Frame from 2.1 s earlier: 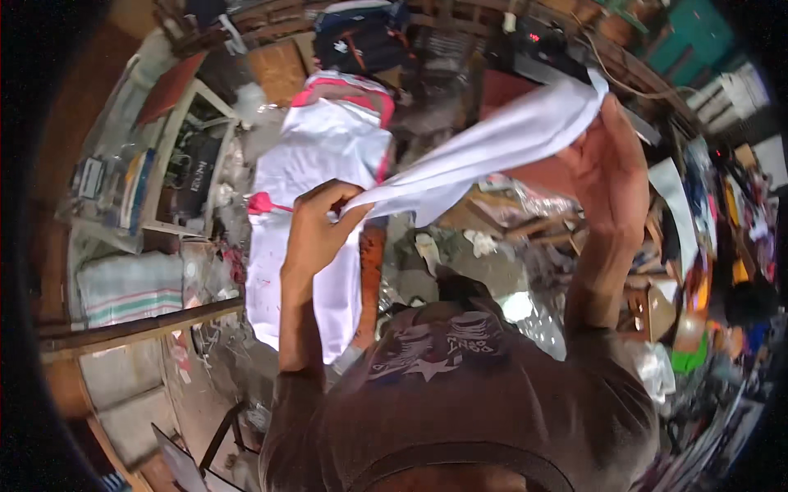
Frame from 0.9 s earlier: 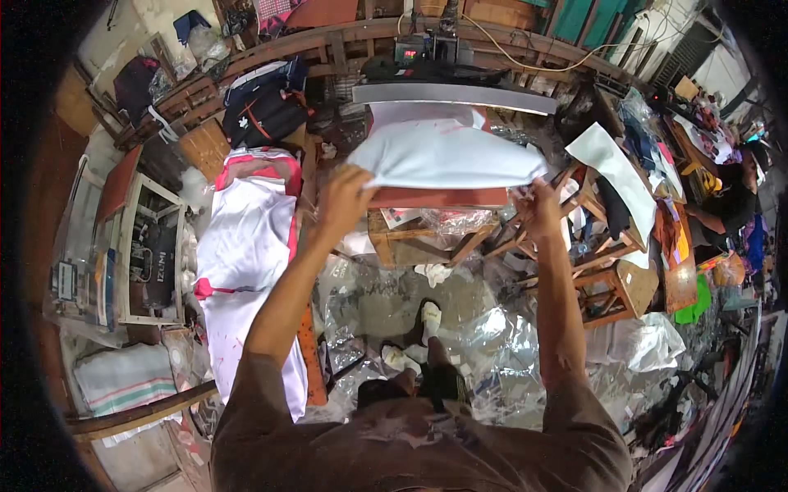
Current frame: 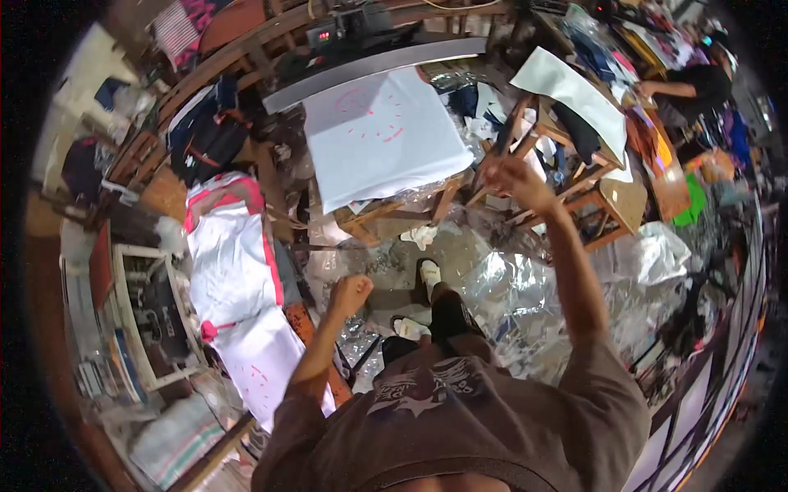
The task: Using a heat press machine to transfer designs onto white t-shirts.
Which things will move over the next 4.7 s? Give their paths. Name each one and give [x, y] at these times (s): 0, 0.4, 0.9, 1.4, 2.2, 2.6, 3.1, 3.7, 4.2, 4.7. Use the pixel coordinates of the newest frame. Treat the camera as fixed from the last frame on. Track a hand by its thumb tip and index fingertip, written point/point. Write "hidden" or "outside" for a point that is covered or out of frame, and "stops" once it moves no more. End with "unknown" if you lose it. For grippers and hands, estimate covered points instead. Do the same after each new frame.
white protective sheet: [574, 98] [600, 120] [557, 118] [427, 138] [435, 172] hidden hidden hidden hidden hidden
black heat press lid with handle: [369, 59] [369, 59] [369, 59] [369, 59] [363, 116] [384, 134] [381, 130] [379, 126] [383, 125] [387, 122]
left hand: [372, 281]/[371, 279] [433, 138]/[423, 122] [416, 123]/[404, 111] [396, 188]/[380, 178] [382, 228]/[372, 225] [406, 332]/[409, 335] [376, 291]/[381, 295] [394, 313]/[399, 315] [317, 180]/[306, 181] [342, 144]/[324, 145]
right hand: [500, 167]/[495, 163] [572, 129]/[574, 109] [524, 129]/[517, 123] [357, 115]/[356, 110] [392, 35]/[388, 28] [409, 187]/[414, 167] [397, 180]/[408, 161] [392, 183]/[404, 163] [398, 184]/[405, 165] [392, 186]/[399, 166]

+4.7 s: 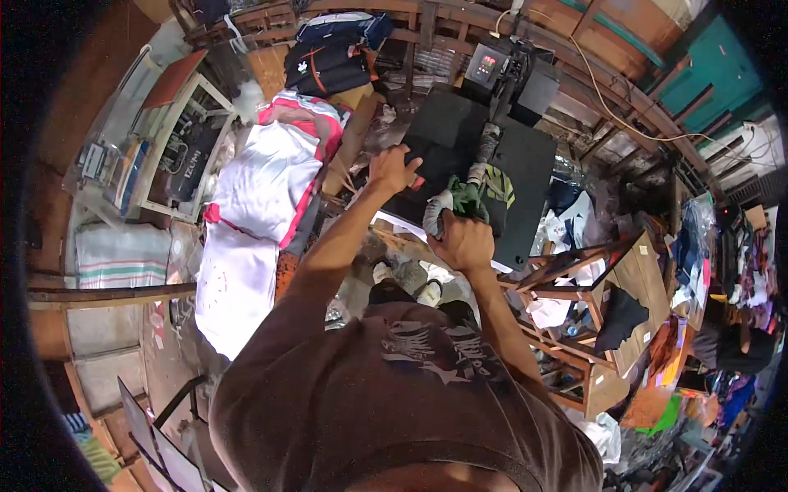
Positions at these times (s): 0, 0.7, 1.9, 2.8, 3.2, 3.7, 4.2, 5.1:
left hand: [423, 162]/[409, 149] [444, 167]/[459, 136] [448, 182]/[460, 158] [441, 182]/[457, 159] [444, 184]/[455, 161] [436, 180]/[456, 160] [431, 178]/[454, 161] [439, 182]/[454, 159]
right hand: [432, 235]/[451, 223] [434, 237]/[452, 227] [439, 235]/[456, 219] [437, 234]/[453, 217] [436, 235]/[452, 221] [435, 235]/[452, 224] [436, 236]/[451, 210] [436, 237]/[455, 184]

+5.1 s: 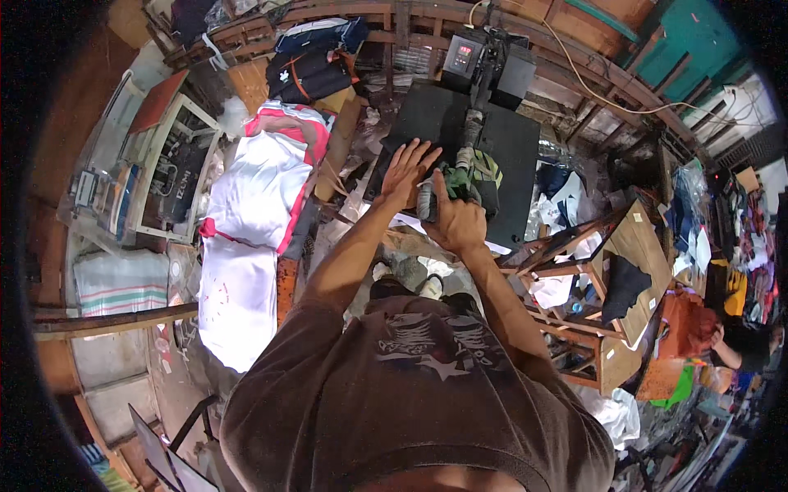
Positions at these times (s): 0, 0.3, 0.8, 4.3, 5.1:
black wiping cloth: [624, 284] [624, 284] [624, 284] [450, 129] [443, 118]
black heat press lid with handle: [462, 160] [459, 163] [466, 162] [481, 111] [481, 111]
left hand: [428, 173]/[440, 148] [426, 175]/[437, 148] [405, 219]/[410, 200] [380, 368]/[376, 366] [382, 355]/[379, 352]
right hand: [431, 225]/[443, 171] [428, 223]/[439, 170] [428, 214]/[445, 169] [446, 129]/[455, 120] [438, 134]/[441, 114]

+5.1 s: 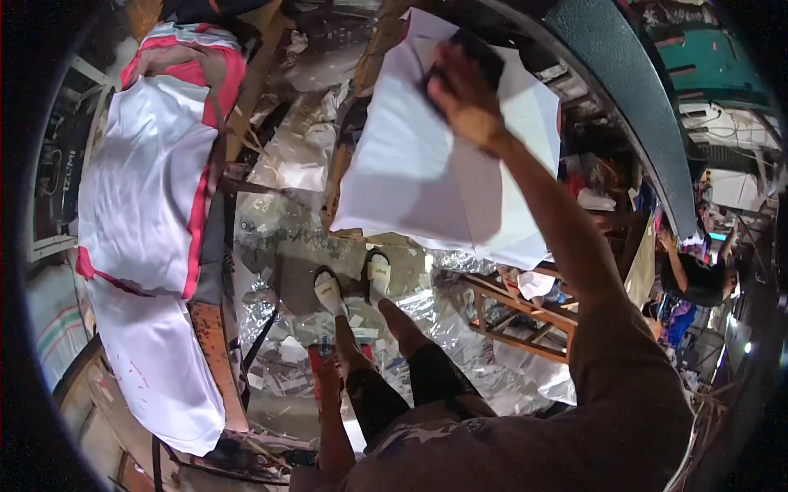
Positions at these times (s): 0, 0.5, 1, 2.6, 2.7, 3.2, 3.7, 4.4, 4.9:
white t-shirt panel with pink clock print: [400, 166] [400, 166] [400, 166] [400, 166] [400, 166] [400, 166] [373, 143] [428, 231] [276, 378]
white protective sheet: [492, 154] [492, 154] [492, 154] [589, 155] [560, 129] [604, 242] [653, 272] stops
black wiping cloth: [468, 68] [469, 148] [445, 331] [668, 339] [668, 339] [668, 339] [668, 339] [668, 339] hidden
left hand: [337, 364]/[332, 359] [311, 377]/[315, 377] [285, 352]/[293, 356] [373, 191]/[326, 152] [316, 209]/[282, 183] [299, 188]/[299, 189] [294, 198]/[291, 197] [321, 403]/[320, 385] unknown
right hand: [435, 87]/[441, 56] [439, 176]/[446, 129] [453, 300]/[440, 282] [603, 160]/[596, 154] [604, 146]/[598, 148] [643, 277]/[637, 276] [630, 290]/[627, 269] [595, 312]/[585, 298] outside/[267, 50]

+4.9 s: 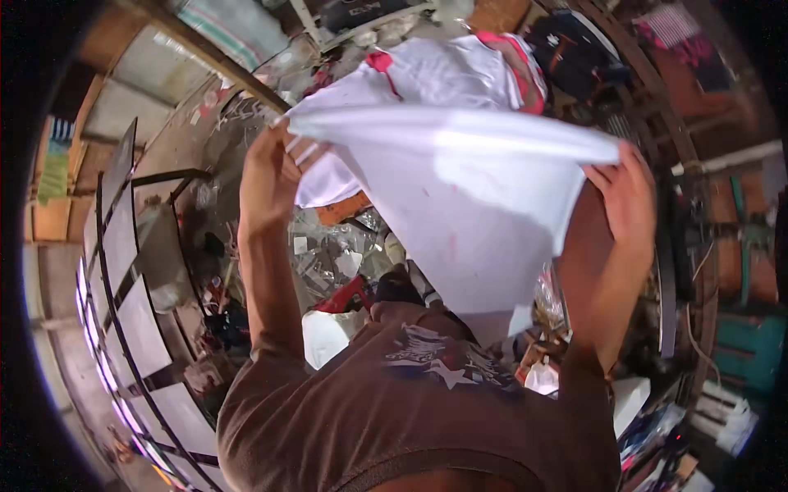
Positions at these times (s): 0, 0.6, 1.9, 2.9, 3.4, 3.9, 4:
white t-shirt panel with pink clock print: [462, 203] [291, 35] [343, 136] stops
left hand: [284, 119]/[297, 118] [164, 77]/[171, 71] [333, 239]/[335, 249] [351, 231]/[352, 240] [439, 122]/[435, 127] [473, 92]/[477, 103] [479, 89]/[481, 101]
right hand: [629, 151]/[615, 142] outside [445, 144]/[449, 139] [529, 117]/[531, 121] [505, 100]/[505, 99] [498, 96]/[496, 97] [492, 96]/[487, 96]

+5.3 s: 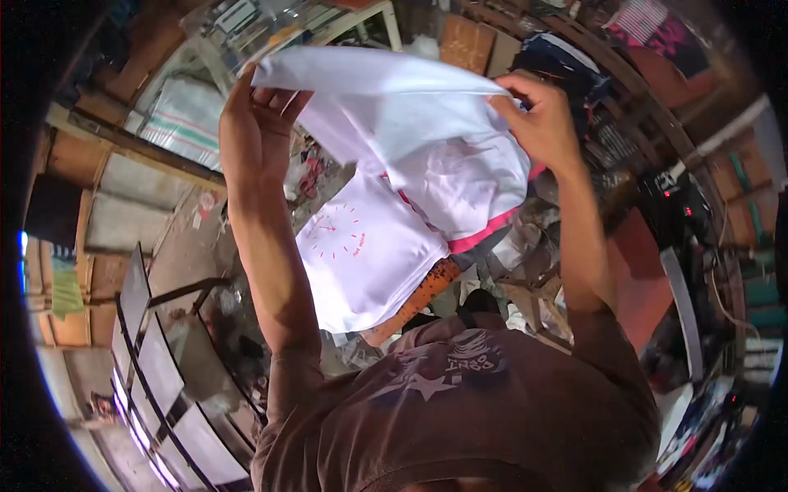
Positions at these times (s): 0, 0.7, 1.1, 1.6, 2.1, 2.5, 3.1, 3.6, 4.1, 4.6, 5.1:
white t-shirt panel with pink clock print: [388, 111] [532, 278] [530, 452] [641, 348] [626, 298] [627, 286] [584, 343] [594, 417] [696, 370] [633, 289] [607, 327]
left hand: [253, 69]/[278, 54] [412, 135]/[442, 143] [425, 306]/[494, 269] [668, 200]/[671, 210] [585, 234]/[582, 239] [584, 239]/[578, 244] [509, 298]/[521, 288] [592, 305]/[589, 314] [712, 210]/[709, 227] [596, 233]/[594, 236] [547, 278]/[551, 286]
right hand: [495, 100]/[494, 91] [617, 391]/[633, 382] outside [715, 379]/[715, 376] [629, 375]/[634, 370] [625, 364]/[631, 356] [592, 456]/[597, 452] [650, 488]/[658, 481] [720, 424]/[719, 418] [626, 371]/[631, 365] [601, 417]/[602, 414]

